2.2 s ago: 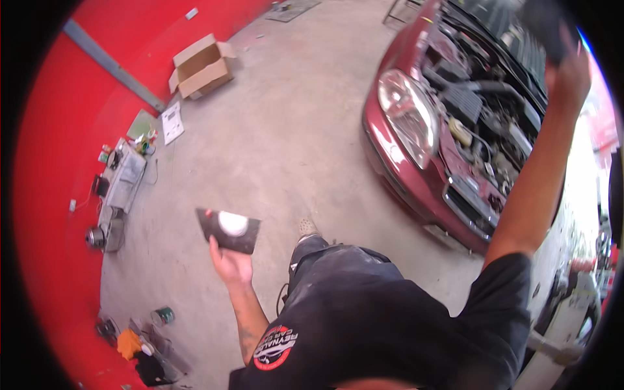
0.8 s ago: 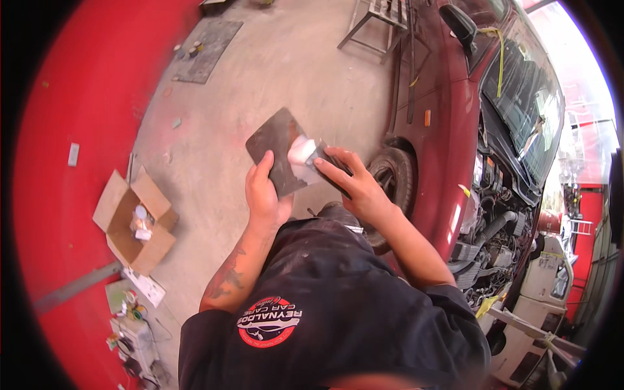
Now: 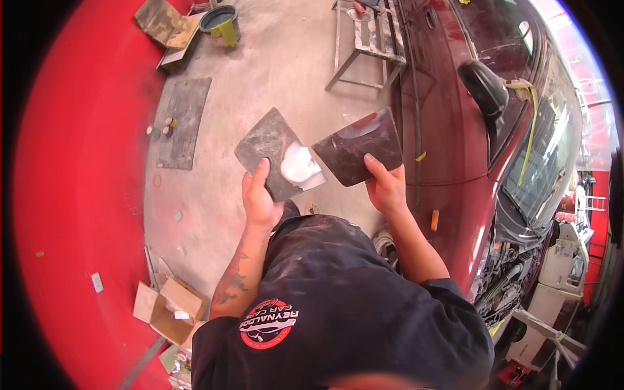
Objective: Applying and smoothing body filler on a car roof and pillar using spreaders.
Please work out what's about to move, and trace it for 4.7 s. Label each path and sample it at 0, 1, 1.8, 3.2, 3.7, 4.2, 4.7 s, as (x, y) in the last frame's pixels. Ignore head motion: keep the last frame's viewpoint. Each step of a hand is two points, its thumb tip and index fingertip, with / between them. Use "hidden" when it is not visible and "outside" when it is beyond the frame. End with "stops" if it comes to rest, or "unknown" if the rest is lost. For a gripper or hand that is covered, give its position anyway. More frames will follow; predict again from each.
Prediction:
metal spreader used as filler palette: (279, 156) outside hidden hidden hidden hidden hidden
dark metal mixing spreader: (359, 147) outside hidden hidden hidden hidden hidden
left hand: (261, 159)/(277, 145) outside unknown
right hand: (364, 160)/(362, 137) outside unknown

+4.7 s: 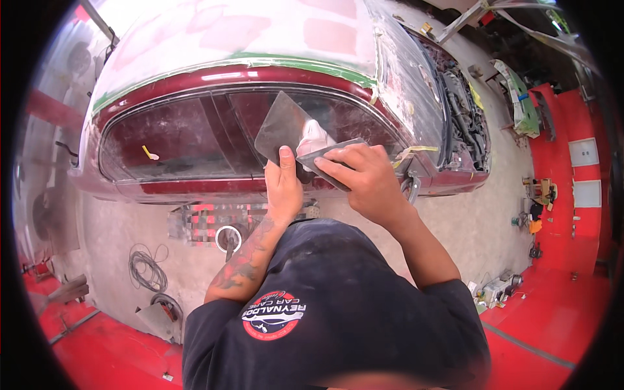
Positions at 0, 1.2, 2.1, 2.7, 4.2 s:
metal spreader used as filler palette: (293, 134) (295, 138) (287, 136) (273, 129) (298, 127)
dark metal mixing spreader: (331, 162) (355, 128) (362, 137) (332, 169) (335, 155)
left hand: (280, 146)/(303, 149) (277, 138)/(294, 140) (260, 135)/(277, 126) (249, 127)/(265, 121) (288, 144)/(308, 139)
right hand: (348, 172)/(325, 155) (355, 157)/(338, 138) (353, 161)/(353, 136) (343, 188)/(315, 180) (357, 167)/(332, 145)

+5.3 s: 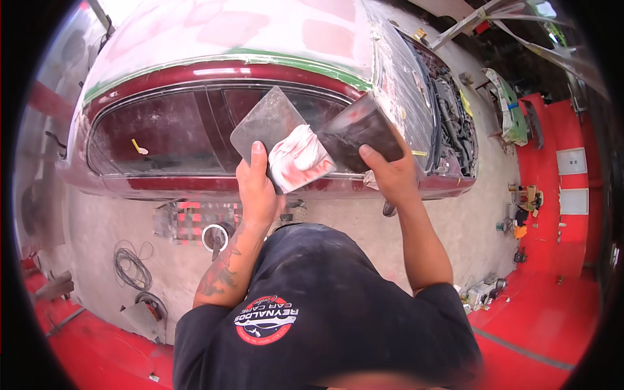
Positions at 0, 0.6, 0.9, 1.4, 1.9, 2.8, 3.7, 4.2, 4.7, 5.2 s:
metal spreader used as filler palette: (283, 139) (276, 136) (277, 138) (277, 137) (253, 121) (280, 131) (286, 126) (270, 132) (269, 129) (272, 127)
dark metal mixing spreader: (362, 135) (318, 165) (333, 171) (334, 172) (329, 169) (318, 157) (319, 154) (314, 154) (328, 152) (311, 161)
left hand: (253, 142)/(276, 132) (260, 130)/(274, 133) (249, 135)/(276, 126) (251, 139)/(268, 131) (231, 125)/(254, 114) (267, 144)/(284, 140) (272, 133)/(287, 143) (242, 133)/(269, 121) (245, 132)/(266, 126) (250, 122)/(269, 123)
right hand: (358, 160)/(350, 131) (328, 185)/(304, 175) (338, 182)/(318, 163) (342, 173)/(326, 151) (336, 190)/(317, 180) (343, 166)/(315, 143) (334, 173)/(309, 161) (325, 174)/(305, 147) (339, 162)/(324, 141) (325, 183)/(295, 176)

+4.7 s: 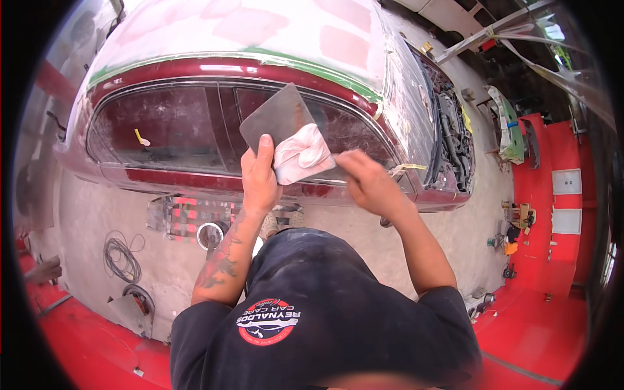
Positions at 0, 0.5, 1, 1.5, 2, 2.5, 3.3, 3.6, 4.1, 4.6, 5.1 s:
metal spreader used as filler palette: (288, 135) (289, 133) (302, 147) (311, 154) (288, 139) (286, 134) (301, 134) (301, 135) (296, 147) (296, 139) (274, 126)
dark metal mixing spreader: (343, 163) (328, 171) (351, 167) (358, 145) (361, 194) (324, 175) (332, 164) (337, 160) (340, 165) (359, 154) (345, 180)
left hand: (263, 136)/(284, 131) (268, 125)/(286, 128) (273, 140)/(294, 132) (298, 147)/(306, 150) (262, 134)/(286, 126) (267, 150)/(290, 149) (287, 150)/(311, 151) (289, 147)/(309, 145) (270, 143)/(293, 138) (276, 137)/(294, 147) (252, 124)/(272, 119)
right hand: (352, 174)/(340, 152) (339, 193)/(312, 185) (353, 183)/(336, 157) (372, 166)/(354, 143) (356, 210)/(347, 196) (351, 183)/(331, 163) (355, 173)/(334, 150) (355, 174)/(333, 151) (347, 180)/(329, 154) (359, 170)/(347, 146) (349, 202)/(331, 190)

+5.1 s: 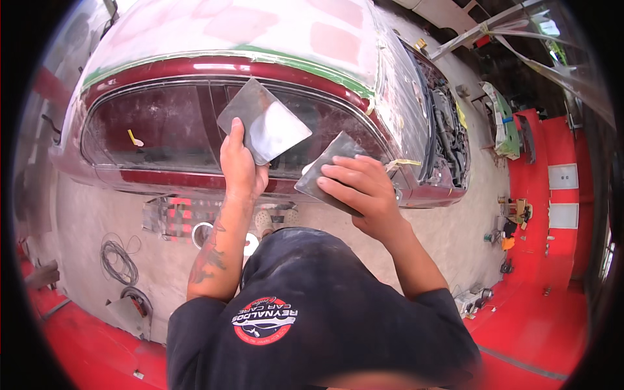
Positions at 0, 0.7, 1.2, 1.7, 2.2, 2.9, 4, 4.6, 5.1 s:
metal spreader used as filler palette: (263, 122) (282, 134) (258, 126) (277, 137) (282, 137) (285, 138) (279, 143) (271, 135) (287, 153)
dark metal mixing spreader: (334, 174) (337, 156) (333, 181) (341, 146) (334, 155) (313, 164) (352, 147) (318, 175) (337, 147)
left hand: (241, 120)/(262, 115) (264, 134)/(279, 130) (238, 127)/(257, 119) (253, 146)/(272, 137) (265, 151)/(288, 170) (273, 156)/(296, 147) (250, 143)/(271, 134) (244, 128)/(263, 126) (262, 147)/(282, 139)
right hand: (340, 196)/(320, 184) (346, 169)/(330, 146) (337, 204)/(319, 192) (354, 166)/(333, 143) (348, 174)/(327, 151) (343, 172)/(317, 150) (344, 168)/(345, 147) (328, 197)/(301, 186) (349, 166)/(340, 137)

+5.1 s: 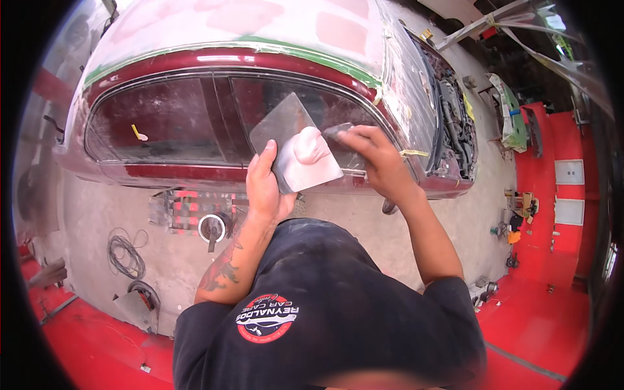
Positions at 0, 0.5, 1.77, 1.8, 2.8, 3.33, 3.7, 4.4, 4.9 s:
metal spreader used as filler palette: (294, 143) (305, 137) (300, 135) (296, 131) (278, 125) (291, 131) (290, 131) (287, 129) (283, 124)
dark metal mixing spreader: (345, 137) (353, 122) (336, 138) (328, 146) (320, 159) (317, 161) (334, 137) (308, 142) (306, 131)
left hand: (268, 138)/(289, 129) (286, 127)/(300, 130) (292, 132)/(298, 138) (289, 130)/(295, 137) (263, 140)/(277, 133) (279, 145)/(296, 142) (277, 148)/(297, 138) (273, 149)/(292, 129) (270, 139)/(289, 130)
right hand: (357, 156)/(348, 127) (366, 141)/(341, 122) (359, 151)/(336, 133) (350, 162)/(326, 147) (348, 167)/(322, 146) (345, 165)/(320, 147) (350, 158)/(325, 135) (343, 156)/(315, 133) (341, 152)/(312, 130)

